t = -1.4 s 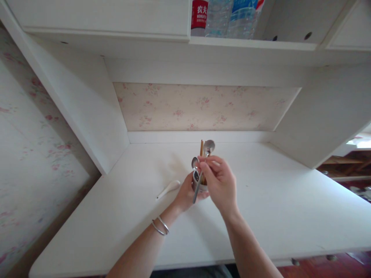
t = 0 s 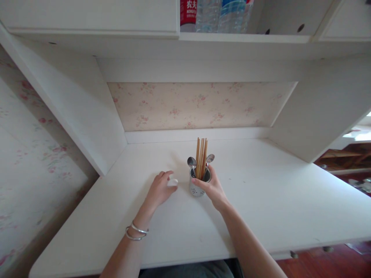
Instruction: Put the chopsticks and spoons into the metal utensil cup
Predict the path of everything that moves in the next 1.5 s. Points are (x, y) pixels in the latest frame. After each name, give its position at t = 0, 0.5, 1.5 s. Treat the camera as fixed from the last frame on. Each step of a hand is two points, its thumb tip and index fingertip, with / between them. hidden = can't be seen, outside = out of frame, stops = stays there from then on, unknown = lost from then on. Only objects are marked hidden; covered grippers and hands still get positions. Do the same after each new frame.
white ceramic spoon: (172, 182) (171, 173) (201, 171)
left hand: (176, 187)/(175, 174) (171, 176)/(172, 178) (197, 171)/(197, 168)

